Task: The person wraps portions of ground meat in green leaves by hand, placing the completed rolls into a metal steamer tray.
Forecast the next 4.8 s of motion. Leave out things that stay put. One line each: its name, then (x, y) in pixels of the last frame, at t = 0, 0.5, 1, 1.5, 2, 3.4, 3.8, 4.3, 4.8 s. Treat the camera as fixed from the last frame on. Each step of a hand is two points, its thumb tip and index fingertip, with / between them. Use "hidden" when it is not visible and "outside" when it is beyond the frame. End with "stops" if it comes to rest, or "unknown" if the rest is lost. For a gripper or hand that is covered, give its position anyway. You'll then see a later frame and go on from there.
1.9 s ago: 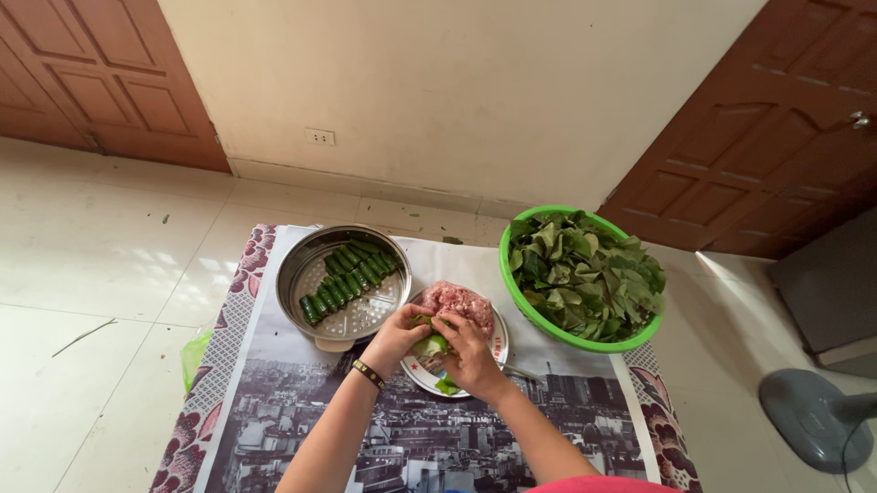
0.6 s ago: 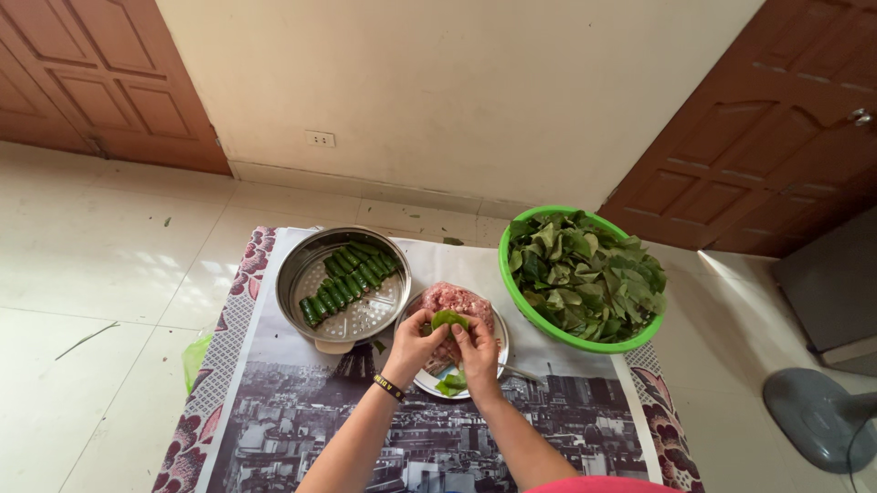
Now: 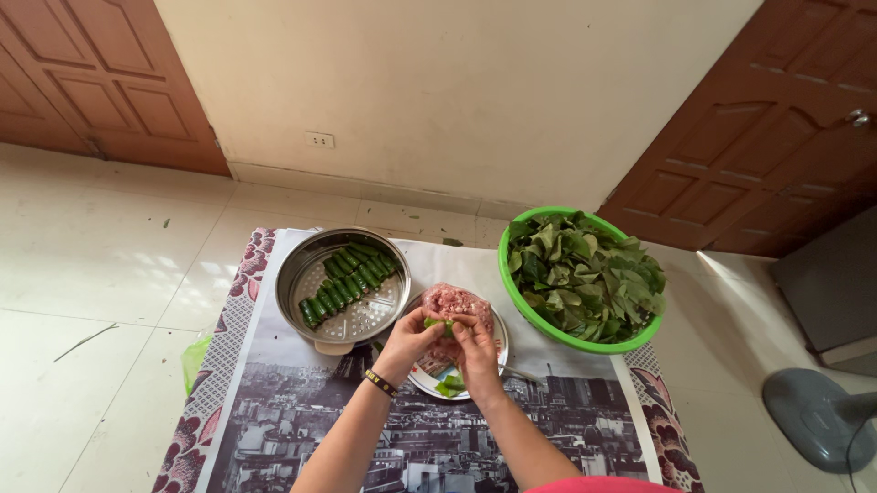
green leaf roll with meat: (438, 325) (418, 307) (310, 262) hidden hidden (333, 272) stops
glossy dark green leaf: hidden hidden hidden hidden hidden (570, 280) (525, 327) (453, 266) (436, 256)
left hand: (441, 325)/(441, 322) (414, 310)/(418, 313) (316, 264)/(309, 267) (319, 266)/(310, 268) (315, 268)/(309, 268) (457, 283)/(449, 277) (527, 329)/(526, 325) (452, 271)/(446, 272) (433, 255)/(428, 261)
right hand: (459, 328)/(453, 324) (423, 331)/(421, 317) (420, 344)/(413, 323) (419, 346)/(415, 327) (417, 347)/(413, 328) (587, 282)/(590, 280) (551, 324)/(547, 315) (476, 282)/(507, 245) (463, 271)/(489, 230)

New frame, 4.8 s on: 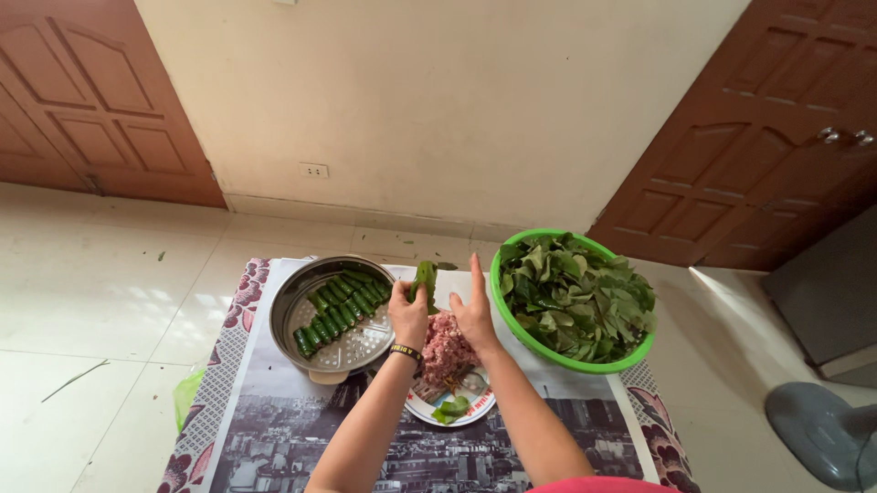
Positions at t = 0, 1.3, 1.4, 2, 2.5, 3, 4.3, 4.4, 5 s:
glossy dark green leaf: (425, 283) (457, 313) (458, 313) (413, 301) (460, 329) (508, 327) (552, 302) (552, 303) (541, 298)
broad green leaf: hidden hidden hidden hidden hidden hidden (609, 289) (616, 290) (545, 296)
left hand: (422, 282)/(418, 288) (448, 308)/(449, 303) (449, 308)/(453, 307) (412, 297)/(421, 287) (455, 325)/(456, 321) (499, 321)/(497, 310) (543, 299)/(540, 301) (545, 301)/(540, 300) (548, 308)/(544, 286)
right hand: (452, 297)/(476, 256) (462, 301)/(460, 300) (467, 300)/(464, 300) (357, 461)/(342, 432) (468, 337)/(463, 328) (573, 318)/(583, 317) (608, 301)/(607, 298) (616, 302)/(618, 300) (559, 300)/(558, 293)

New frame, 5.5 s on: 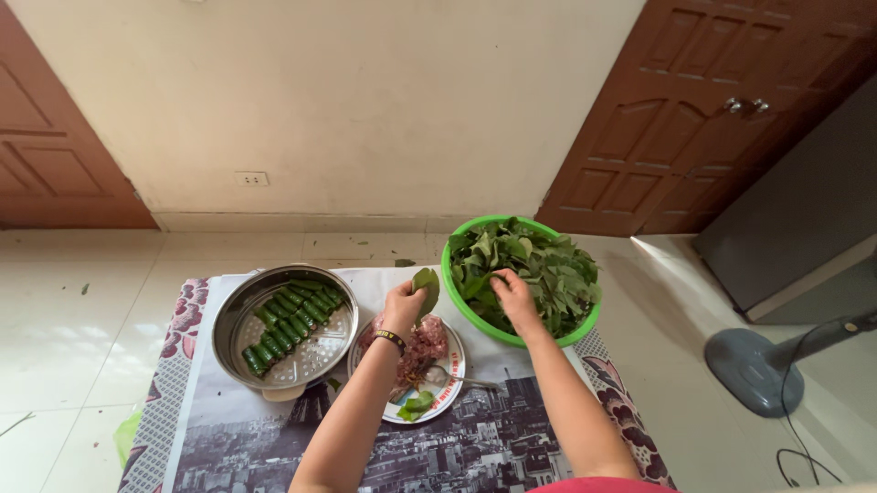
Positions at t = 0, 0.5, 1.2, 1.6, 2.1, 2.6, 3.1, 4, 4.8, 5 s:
glossy dark green leaf: (476, 286) (436, 310) (414, 323) (407, 322) (406, 323) hidden hidden hidden hidden hidden
broad green leaf: (426, 289) (428, 317) (412, 328) (407, 326) (407, 327) (398, 324) (399, 326) (410, 340) (405, 325) (398, 318)
left hand: (425, 288)/(428, 285) (429, 306)/(437, 302) (410, 317)/(421, 314) (408, 325)/(419, 317) (405, 323)/(411, 311) (389, 309)/(406, 311) (396, 313)/(407, 309) (407, 333)/(412, 320) (399, 318)/(403, 314) (393, 313)/(395, 311)
right hand: (489, 283)/(488, 279) (442, 301)/(436, 297) (417, 306)/(413, 297) (406, 314)/(405, 293) (415, 315)/(418, 305) (406, 330)/(403, 324) (414, 344)/(405, 340) (420, 328)/(421, 324) (411, 318)/(412, 320) (407, 318)/(418, 314)

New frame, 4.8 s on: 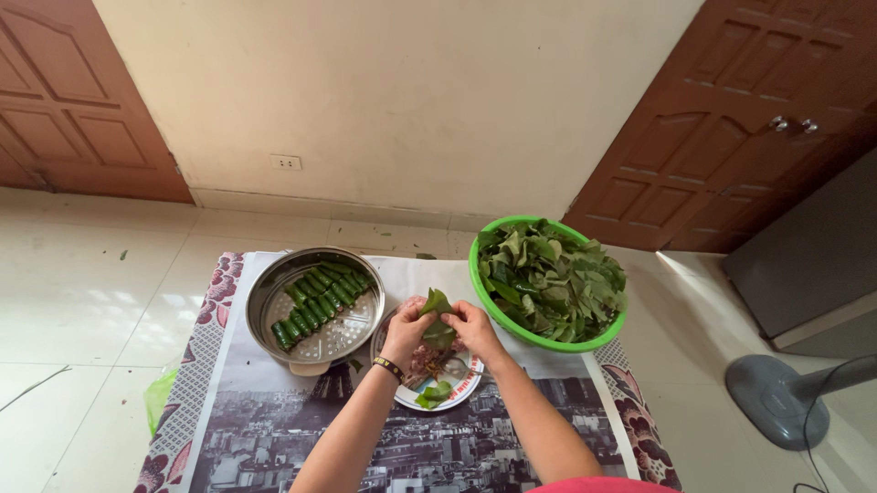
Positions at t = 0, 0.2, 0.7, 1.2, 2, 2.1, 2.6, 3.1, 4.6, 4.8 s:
broad green leaf: (437, 320) (431, 312) (434, 315) (398, 323) (388, 343) (388, 343) (384, 342) (391, 342) (417, 366) (413, 363)
metal spoon: (474, 373) (474, 373) (474, 373) (457, 371) (439, 370) (432, 372) (452, 371) (466, 380) hidden hidden
small portion of ground meat: hidden hidden hidden hidden (415, 369) (412, 372) (412, 376) (408, 372) (421, 334) (420, 333)
left hand: (432, 313)/(436, 309) (425, 308)/(428, 305) (424, 308)/(429, 307) (389, 315)/(392, 315) (378, 334)/(380, 337) (377, 334)/(379, 336) (373, 334)/(376, 336) (382, 333)/(383, 335) (423, 339)/(421, 340) (413, 336)/(414, 337)
right hand: (444, 314)/(445, 316) (441, 314)/(451, 311) (440, 317)/(442, 312) (437, 345)/(435, 344) (455, 389)/(440, 365) (450, 393)/(434, 371) (466, 388)/(453, 369) (403, 388)/(402, 381) (425, 349)/(424, 325) (428, 334)/(431, 315)

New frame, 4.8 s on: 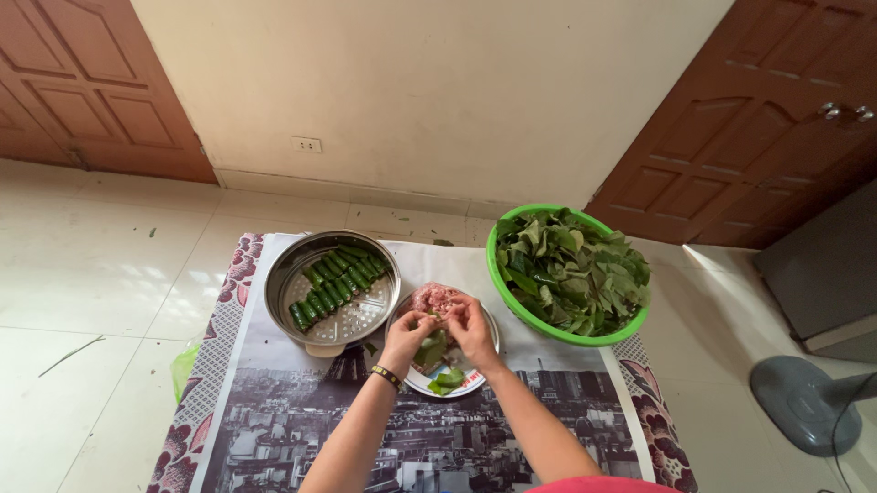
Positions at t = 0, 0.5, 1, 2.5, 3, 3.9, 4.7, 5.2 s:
left hand: (432, 320)/(433, 321) (422, 327)/(427, 317) (434, 331)/(439, 326) (436, 326)/(439, 320) (443, 327)/(444, 325) (443, 329)/(450, 318) (442, 326)/(447, 318) (428, 320)/(432, 311)
right hand: (447, 319)/(451, 300) (449, 313)/(444, 303) (437, 335)/(435, 325) (452, 329)/(448, 323) (448, 333)/(446, 325) (452, 331)/(449, 322) (464, 328)/(461, 306) (466, 332)/(464, 333)

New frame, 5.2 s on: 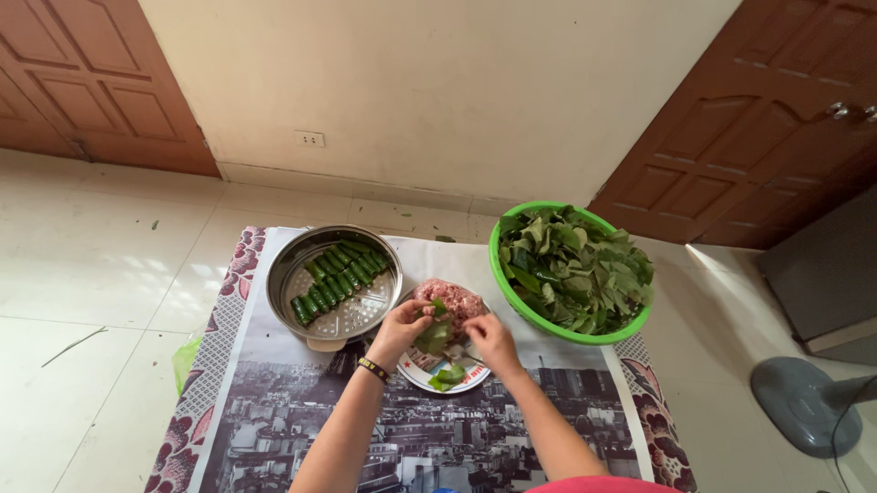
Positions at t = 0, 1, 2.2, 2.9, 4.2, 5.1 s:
broad green leaf: (436, 330) (428, 328) (431, 332) (432, 339) (438, 313) (431, 310)
right hand: (468, 329)/(466, 330) (463, 323)/(456, 317) (452, 323)/(444, 306) (439, 325)/(437, 310) (444, 321)/(441, 311) (444, 318)/(444, 313)

